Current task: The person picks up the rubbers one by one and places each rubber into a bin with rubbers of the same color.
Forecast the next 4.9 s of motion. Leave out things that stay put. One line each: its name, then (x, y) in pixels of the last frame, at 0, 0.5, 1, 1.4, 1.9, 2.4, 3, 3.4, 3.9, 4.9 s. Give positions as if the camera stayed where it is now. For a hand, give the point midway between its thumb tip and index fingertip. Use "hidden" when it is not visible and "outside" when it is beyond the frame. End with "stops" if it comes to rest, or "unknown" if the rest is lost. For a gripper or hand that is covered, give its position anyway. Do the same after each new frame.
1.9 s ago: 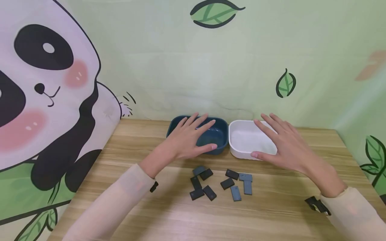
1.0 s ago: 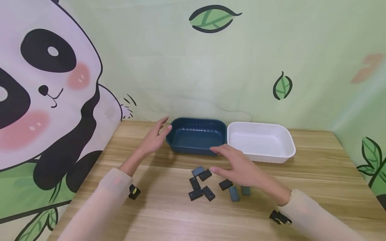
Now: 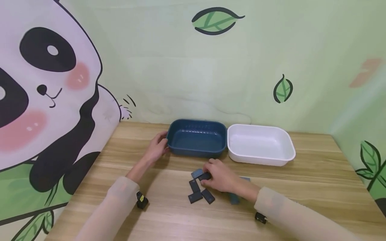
black rubber: (204, 177) (205, 177) (206, 179) (206, 178) (206, 178) (206, 178) (206, 178) (206, 178) (200, 157) (191, 133)
right hand: (200, 173) (200, 173) (203, 174) (203, 174) (202, 174) (202, 173) (202, 174) (202, 173) (198, 154) (187, 132)

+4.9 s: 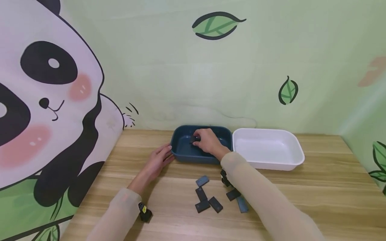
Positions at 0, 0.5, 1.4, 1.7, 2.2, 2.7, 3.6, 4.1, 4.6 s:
black rubber: (238, 184) (238, 184) (238, 184) (238, 184) (238, 184) (238, 185) (237, 186) (228, 176) (206, 146)
right hand: (192, 138) (191, 140) (199, 153) (206, 164) (225, 178) (232, 180) (233, 180) (224, 171) (204, 144)

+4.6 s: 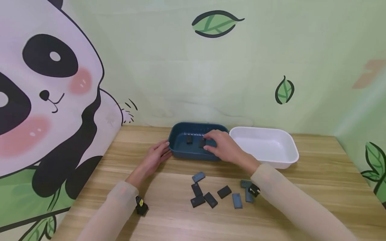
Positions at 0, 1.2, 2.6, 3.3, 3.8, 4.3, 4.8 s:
right hand: (201, 141) (195, 136) (195, 136) (204, 145) (223, 176) (223, 185) (216, 187)

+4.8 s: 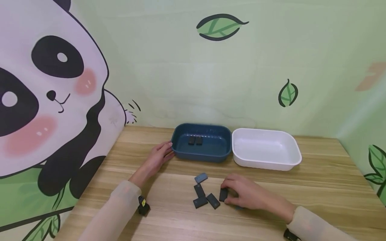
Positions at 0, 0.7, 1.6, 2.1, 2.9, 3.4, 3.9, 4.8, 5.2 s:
black rubber: (224, 195) (224, 195) (223, 175) (220, 155) (210, 138) (211, 138) (208, 140) stops
right hand: (219, 189) (219, 188) (218, 173) (215, 153) (207, 136) (207, 136) (205, 137) (206, 139) (202, 137)

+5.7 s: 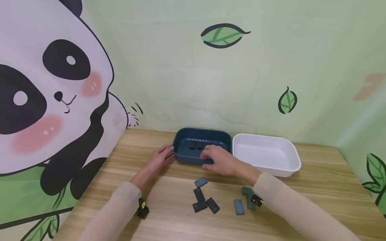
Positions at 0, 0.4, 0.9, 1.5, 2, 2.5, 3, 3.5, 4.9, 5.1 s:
black rubber: (199, 195) (199, 195) (199, 195) (198, 194) (198, 195) (198, 195) (198, 195) (200, 191) (193, 148) (192, 149)
right hand: (199, 160) (197, 178) (197, 190) (196, 187) (196, 188) (196, 188) (196, 188) (197, 185) (190, 147) (190, 147)

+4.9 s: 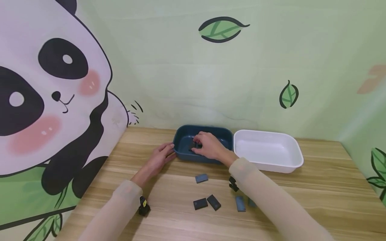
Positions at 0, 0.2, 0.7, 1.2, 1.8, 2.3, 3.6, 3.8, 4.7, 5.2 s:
black rubber: (214, 202) (214, 202) (214, 202) (214, 202) (214, 202) (214, 202) (214, 203) (214, 203) (209, 176) (207, 151)
right hand: (191, 144) (191, 144) (189, 145) (189, 146) (189, 146) (192, 143) (208, 196) (209, 197) (206, 172) (203, 149)

